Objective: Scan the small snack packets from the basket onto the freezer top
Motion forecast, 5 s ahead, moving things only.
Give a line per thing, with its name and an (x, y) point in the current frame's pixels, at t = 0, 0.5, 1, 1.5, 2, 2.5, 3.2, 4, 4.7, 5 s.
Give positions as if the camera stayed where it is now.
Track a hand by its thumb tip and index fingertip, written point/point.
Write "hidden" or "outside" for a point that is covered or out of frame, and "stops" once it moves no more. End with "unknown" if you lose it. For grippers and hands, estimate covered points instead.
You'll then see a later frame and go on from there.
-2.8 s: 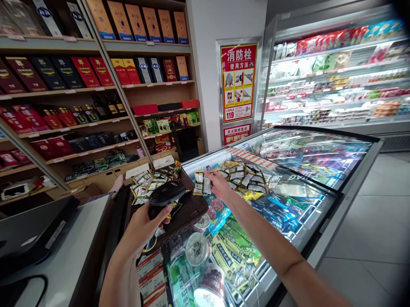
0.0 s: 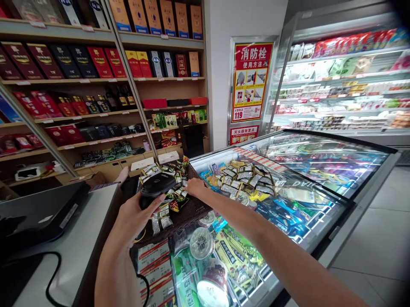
black handheld barcode scanner: (156, 187) (162, 187) (172, 188) (181, 188) (174, 187) (153, 187) (159, 188) (174, 181) (172, 184) (177, 185)
small gold-edged snack packet: hidden (179, 192) (208, 175) (213, 176) (231, 181) hidden hidden hidden hidden hidden
small gold-edged snack packet: hidden hidden hidden hidden (180, 202) (180, 202) (176, 203) (202, 197) (199, 213) (203, 207)
left hand: (166, 195)/(159, 199) (172, 197)/(164, 198) (181, 198)/(174, 203) (187, 197)/(178, 208) (179, 194)/(172, 205) (162, 194)/(155, 202) (166, 195)/(161, 199) (189, 192)/(181, 192) (188, 198)/(179, 201) (190, 197)/(182, 197)
right hand: (183, 189)/(188, 185) (181, 201)/(184, 181) (206, 181)/(209, 174) (213, 177)/(216, 176) (227, 172)/(230, 169) (207, 181)/(211, 178) (184, 204)/(181, 199) (199, 177)/(202, 182) (196, 205)/(197, 200) (199, 205)/(204, 203)

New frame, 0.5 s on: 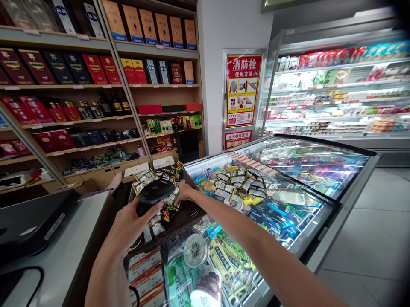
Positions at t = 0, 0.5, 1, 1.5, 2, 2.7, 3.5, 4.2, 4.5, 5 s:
black handheld barcode scanner: (154, 194) (164, 194) (173, 194) (167, 193) (146, 193) (151, 195) (167, 187) (164, 190) (170, 191) (178, 192)
small gold-edged snack packet: (173, 198) (201, 180) (206, 181) (224, 186) hidden hidden hidden hidden hidden hidden
small gold-edged snack packet: hidden hidden hidden (174, 208) (174, 208) (169, 210) (194, 202) (190, 218) (194, 212) (206, 178)
left hand: (164, 203)/(156, 205) (173, 204)/(167, 209) (178, 203)/(171, 215) (171, 200)/(165, 211) (154, 201)/(147, 209) (158, 201)/(154, 206) (182, 198)/(174, 198) (180, 204)/(171, 207) (182, 203)/(174, 203) (188, 201)/(180, 204)
right hand: (175, 207)/(178, 187) (200, 187)/(202, 179) (206, 183)/(209, 181) (221, 177)/(223, 174) (201, 186)/(205, 183) (177, 211)/(175, 206) (192, 183)/(195, 188) (188, 211)/(190, 206) (191, 211)/(197, 208) (206, 181)/(209, 170)

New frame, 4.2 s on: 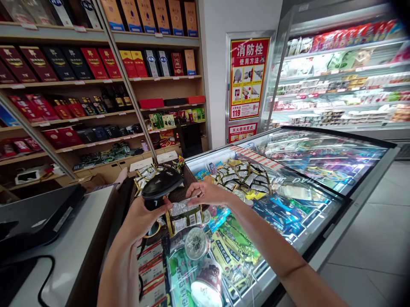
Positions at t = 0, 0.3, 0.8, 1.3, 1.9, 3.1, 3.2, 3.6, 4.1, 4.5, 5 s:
black handheld barcode scanner: (161, 187) (167, 187) (175, 188) (173, 187) (139, 188) (167, 188) (173, 189) (189, 193) (187, 192) (160, 190) (127, 193)
small gold-edged snack packet: (184, 217) (190, 210) (205, 173) (204, 173) hidden hidden hidden hidden hidden hidden hidden
small gold-edged snack packet: hidden hidden hidden hidden (153, 220) (209, 179) (210, 178) (213, 179) (214, 181) (222, 198) hidden
left hand: (177, 201)/(169, 204) (179, 200)/(172, 199) (185, 198)/(179, 200) (183, 197)/(176, 201) (154, 196)/(147, 199) (177, 197)/(171, 199) (182, 198)/(176, 200) (197, 205)/(189, 209) (196, 205)/(187, 207) (170, 200)/(163, 202) (142, 198)/(137, 203)
right hand: (186, 208)/(189, 202) (189, 208)/(196, 204) (206, 176)/(210, 165) (206, 175)/(210, 165) (233, 167)/(236, 159) (214, 171)/(210, 176) (219, 169)/(213, 174) (219, 170)/(213, 172) (222, 170)/(214, 172) (227, 181)/(225, 176) (173, 180)/(172, 178)

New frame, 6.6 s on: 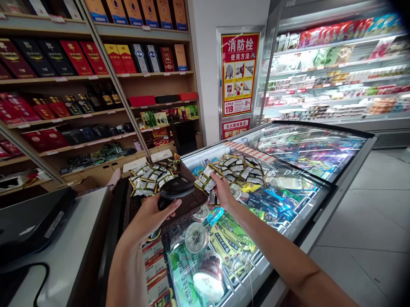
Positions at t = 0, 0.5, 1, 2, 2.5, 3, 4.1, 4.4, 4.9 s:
black handheld barcode scanner: (175, 190) (168, 187) (124, 191) (152, 185) (181, 187) (180, 188) (124, 194) (136, 189) (159, 189)
small gold-edged snack packet: (206, 179) (219, 177) hidden hidden hidden hidden hidden hidden hidden
small gold-edged snack packet: hidden hidden hidden (204, 178) (218, 174) (230, 172) hidden hidden hidden
small gold-edged snack packet: hidden hidden hidden hidden hidden hidden hidden (182, 179) (193, 181)
left hand: (182, 200)/(175, 206) (177, 197)/(170, 202) (143, 198)/(135, 205) (165, 195)/(157, 200) (191, 197)/(182, 201) (188, 199)/(179, 204) (139, 200)/(135, 205) (149, 199)/(143, 204) (170, 201)/(163, 204)
right hand: (211, 174)/(212, 178) (219, 172)/(225, 170) (204, 176)/(208, 167) (207, 173)/(205, 172) unknown

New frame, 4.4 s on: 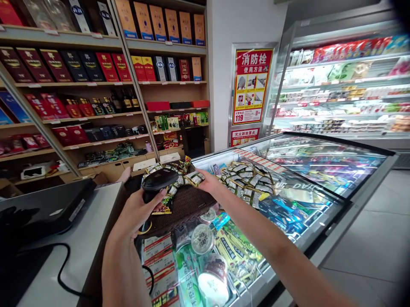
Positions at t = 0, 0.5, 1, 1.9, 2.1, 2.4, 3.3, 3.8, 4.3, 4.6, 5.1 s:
black handheld barcode scanner: (158, 181) (178, 183) (188, 188) (159, 181) (146, 182) (150, 182) (176, 182) (187, 187) (192, 191) stops
small gold-edged snack packet: (194, 178) (205, 181) (218, 183) hidden hidden hidden hidden hidden hidden hidden hidden
small gold-edged snack packet: hidden hidden hidden hidden hidden (179, 179) (214, 182) (221, 180) (221, 182) stops
left hand: (170, 189)/(162, 195) (189, 194)/(180, 197) (196, 199)/(185, 206) (171, 190)/(162, 194) (162, 188)/(152, 192) (162, 189)/(155, 193) (185, 192)/(176, 194) (194, 198)/(184, 201) (200, 203)/(190, 207) stops

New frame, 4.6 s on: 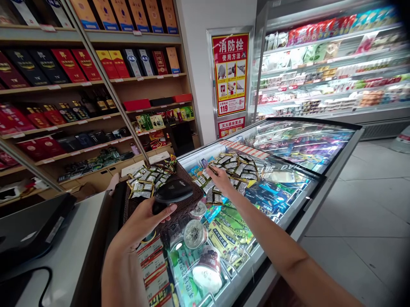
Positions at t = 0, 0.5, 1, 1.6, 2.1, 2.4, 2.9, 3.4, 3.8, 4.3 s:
black handheld barcode scanner: (171, 194) (171, 193) (134, 195) (116, 201) (135, 199) (159, 195) (158, 193) (124, 206) (98, 215) (128, 198)
small gold-edged snack packet: (148, 210) (148, 210) (148, 210) (145, 215) (171, 185) (197, 181) (208, 177) hidden hidden hidden
small gold-edged snack packet: hidden hidden hidden hidden hidden hidden hidden (143, 199) (144, 200) (171, 185)
left hand: (178, 206)/(171, 213) (179, 207)/(170, 213) (147, 202)/(141, 209) (131, 204)/(128, 210) (145, 208)/(141, 211) (167, 205)/(160, 211) (167, 205)/(159, 208) unknown
right hand: (206, 168)/(205, 172) (210, 167)/(209, 170) (218, 168)/(224, 160) (149, 226)/(147, 209) (179, 181)/(181, 184) (204, 176)/(206, 179) (214, 174)/(214, 175) (181, 183)/(180, 180) (146, 208)/(150, 197) (173, 191)/(176, 183)

